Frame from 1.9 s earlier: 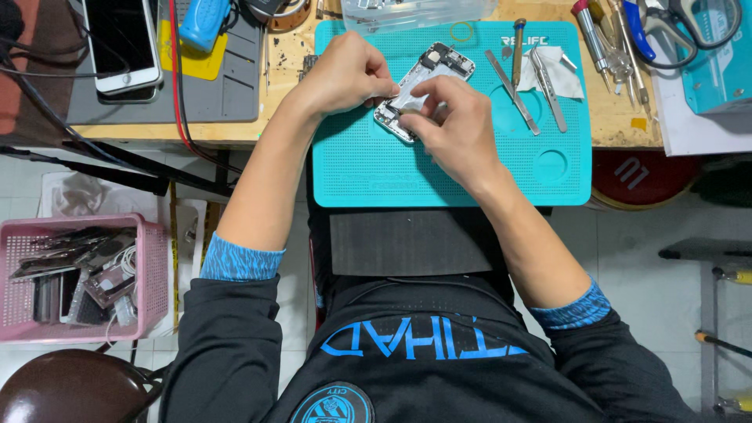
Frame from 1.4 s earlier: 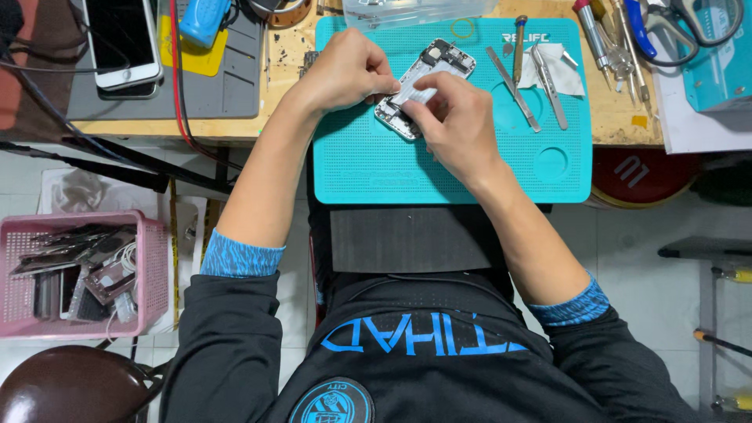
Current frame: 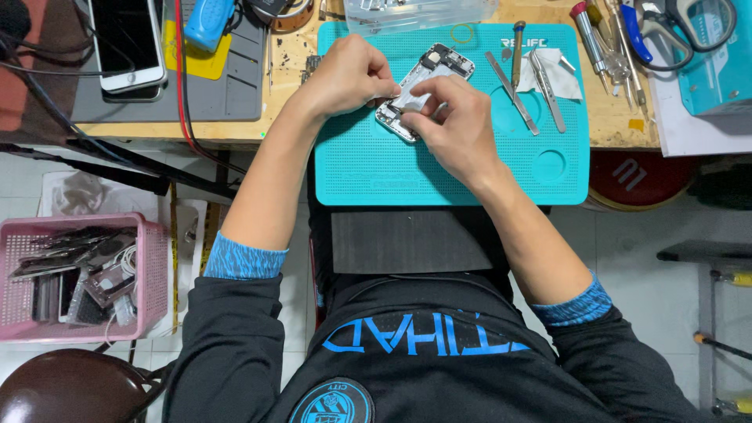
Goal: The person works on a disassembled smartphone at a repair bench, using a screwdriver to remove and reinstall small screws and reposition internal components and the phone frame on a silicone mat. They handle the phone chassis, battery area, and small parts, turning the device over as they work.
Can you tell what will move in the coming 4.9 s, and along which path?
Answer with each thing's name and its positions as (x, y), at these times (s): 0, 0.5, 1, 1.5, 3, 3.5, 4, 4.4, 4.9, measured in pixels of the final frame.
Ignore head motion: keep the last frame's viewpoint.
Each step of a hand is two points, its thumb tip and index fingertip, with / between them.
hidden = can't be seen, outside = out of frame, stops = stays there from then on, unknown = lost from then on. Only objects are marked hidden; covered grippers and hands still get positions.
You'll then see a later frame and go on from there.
bronze precision screwdriver: (425, 112) (424, 109) (426, 110) (426, 111) (425, 112) (463, 81) (461, 86) stops
left hand: (395, 91)/(384, 89) (394, 92)/(383, 90) (396, 92)/(384, 90) (391, 94)/(383, 89) (391, 93)/(383, 90) (397, 90)/(387, 88) (385, 101)/(379, 101) (382, 101)/(380, 104) (384, 100)/(384, 96)
right hand: (405, 116)/(414, 95) (404, 115)/(416, 102) (408, 118)/(416, 103) (408, 121)/(417, 104) (407, 118)/(415, 108) (445, 83)/(449, 79) (445, 81)/(448, 81) (444, 86)/(447, 83) (442, 86)/(446, 82)

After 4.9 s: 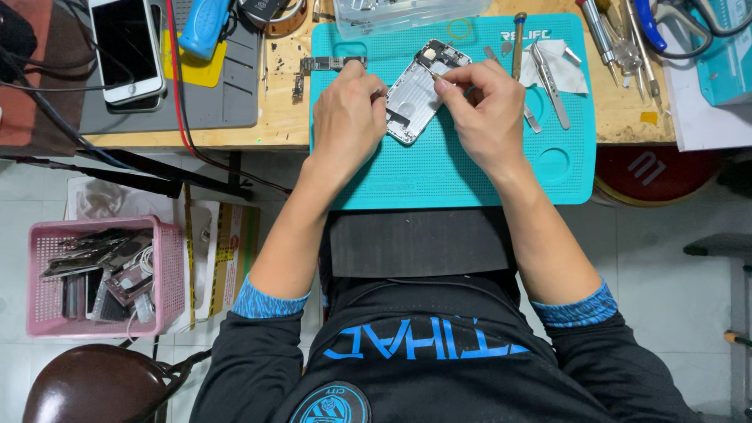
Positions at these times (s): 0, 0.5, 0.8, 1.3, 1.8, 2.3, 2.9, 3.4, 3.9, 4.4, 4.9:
open silver phone chassis: (422, 92) (423, 94) (423, 92) (421, 92) (414, 107) (339, 91) (391, 107) (428, 108) (418, 127) (418, 126) (407, 119)
bronze precision screwdriver: (456, 85) (483, 69) (477, 75) (451, 77) (489, 58) (479, 65) (468, 73) (465, 67) (442, 67) (493, 69) (557, 39)
left hand: (381, 99)/(382, 96) (382, 97)/(383, 93) (391, 93)/(385, 91) (398, 82)/(386, 84) (386, 98)/(379, 94) (312, 102)/(293, 52) (378, 142)/(327, 63) (397, 128)/(343, 63) (378, 117)/(368, 78) (373, 113)/(370, 90) (366, 104)/(365, 85)
right hand: (440, 83)/(444, 79) (471, 60)/(465, 64) (469, 68)/(465, 66) (439, 80)/(438, 67) (483, 60)/(481, 44) (459, 88)/(441, 66) (449, 84)/(458, 81) (452, 85)/(450, 80) (433, 78)/(426, 70) (478, 81)/(478, 75) (540, 42)/(532, 57)

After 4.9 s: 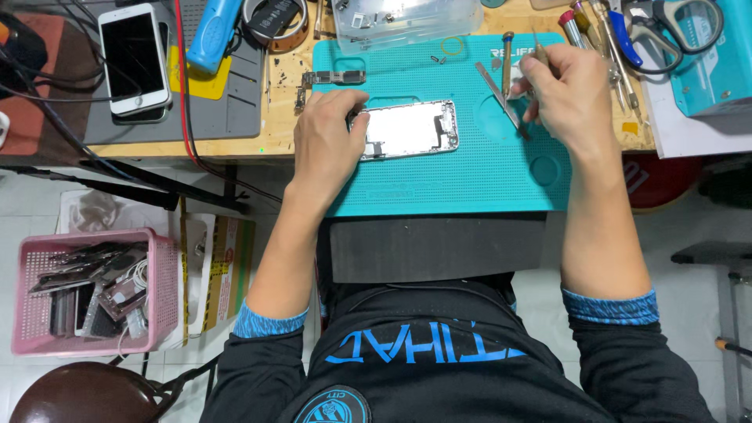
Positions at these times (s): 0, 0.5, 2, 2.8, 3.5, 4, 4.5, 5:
bronze precision screwdriver: (542, 58) (493, 59) (479, 77) (452, 88) (448, 93) (425, 102) (421, 103) (471, 74)
tiny metal phone button: (435, 59) hidden (448, 77) (426, 96) hidden hidden hidden hidden
left hand: (364, 116)/(363, 99) (428, 77)/(433, 63) (438, 78)/(442, 76) (417, 102)/(421, 93) (404, 106)/(405, 79) (404, 110)/(405, 75) (410, 106)/(404, 72) (409, 102)/(408, 73)
right hand: (526, 60)/(519, 74) (484, 64)/(488, 64) (455, 90)/(459, 80) (434, 101)/(435, 99) (438, 100)/(441, 97) (425, 109)/(434, 107) (423, 108)/(430, 105) (459, 84)/(466, 74)

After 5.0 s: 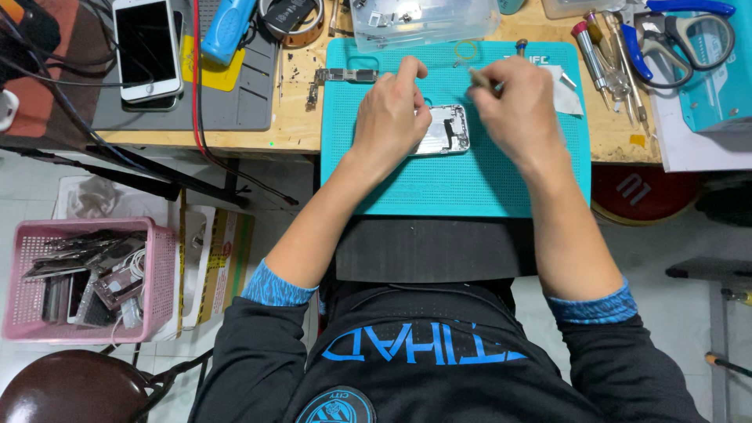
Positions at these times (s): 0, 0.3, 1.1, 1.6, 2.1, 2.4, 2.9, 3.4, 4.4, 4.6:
bronze precision screwdriver: (483, 80) (512, 71) (498, 72) (515, 76) (463, 89) (458, 101) (465, 106) stops
tiny metal phone switch part: (456, 65) (456, 65) hidden hidden (429, 90) (427, 100) (431, 100) (428, 105) (428, 110) (427, 111)
left hand: (420, 105)/(421, 76) (423, 98)/(424, 77) (451, 72)/(453, 67) (477, 67)/(474, 67) (422, 88)/(429, 77) (418, 102)/(423, 89) (422, 102)/(422, 90) (422, 109)/(419, 94) (415, 107)/(413, 83) (418, 109)/(416, 81)
right hand: (471, 89)/(478, 80) (497, 70)/(502, 68) (494, 71)/(496, 67) (515, 75)/(513, 70) (444, 97)/(445, 81) (436, 103)/(437, 93) (440, 104)/(443, 97) (435, 106)/(440, 101) (435, 120)/(432, 98) (440, 122)/(433, 106)

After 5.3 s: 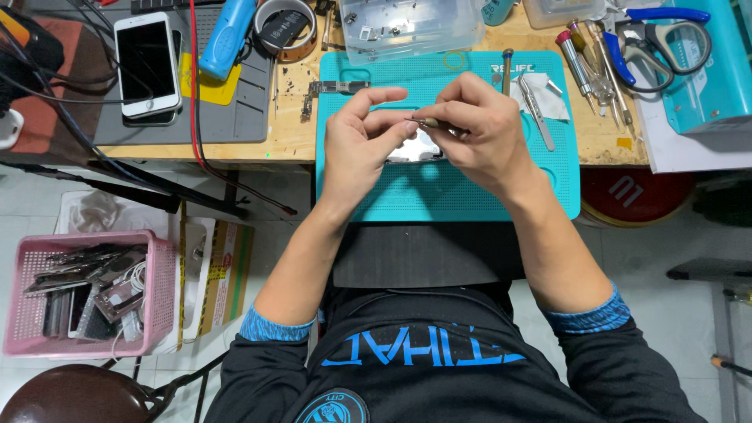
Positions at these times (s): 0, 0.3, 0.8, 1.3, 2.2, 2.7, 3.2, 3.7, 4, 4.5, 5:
bronze precision screwdriver: (436, 122) (432, 124) (462, 99) (454, 108) (441, 110) (436, 110) (438, 107) (441, 106) (488, 70) (522, 71) (524, 75)
left hand: (412, 124)/(406, 93) (412, 128)/(404, 91) (410, 118)/(417, 115) (414, 114)/(415, 112) (414, 118)/(409, 113) (415, 115)/(408, 116) (419, 113)/(410, 113) (419, 117)/(409, 116) (418, 114)/(409, 116) (417, 120)/(409, 112) (407, 110)/(395, 100)
right hand: (427, 127)/(419, 111) (426, 125)/(418, 114) (430, 119)/(433, 112) (428, 117)/(433, 111) (434, 116)/(441, 115) (431, 115)/(440, 115) (433, 115)/(444, 113) (434, 114)/(446, 109) (475, 76)/(479, 66) (515, 69)/(518, 63) (519, 73)/(521, 71)

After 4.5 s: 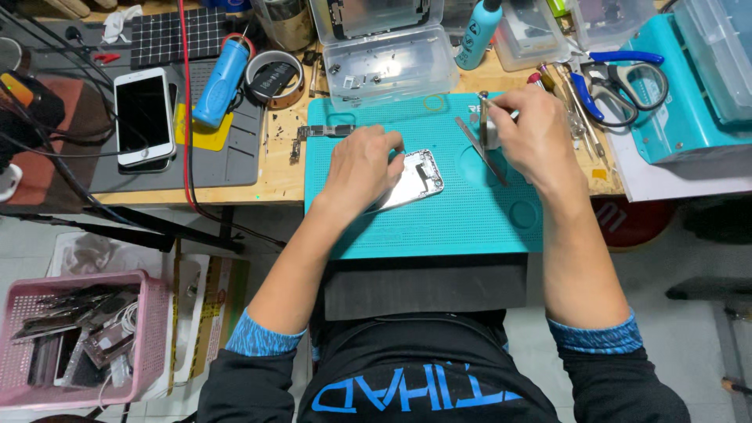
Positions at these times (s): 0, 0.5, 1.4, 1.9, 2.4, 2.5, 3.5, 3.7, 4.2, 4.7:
bronze precision screwdriver: (499, 110) (501, 115) (439, 137) (445, 133) (477, 105) (473, 110) (458, 137) (455, 143) (447, 146) (446, 145)
small black flex cable: hidden hidden hidden hidden (419, 110) (425, 127) (426, 146) (425, 152) (418, 160) (416, 154)
left hand: (402, 159)/(395, 151) (393, 150)/(380, 141) unknown
right hand: (492, 109)/(495, 103) (496, 113)/(498, 110) (434, 135)/(437, 130) (441, 131)/(444, 128) (449, 112)/(447, 103) (439, 125)/(443, 112) (441, 149)/(440, 140) (441, 155)/(437, 145) (437, 156)/(434, 149) (434, 154)/(432, 147)

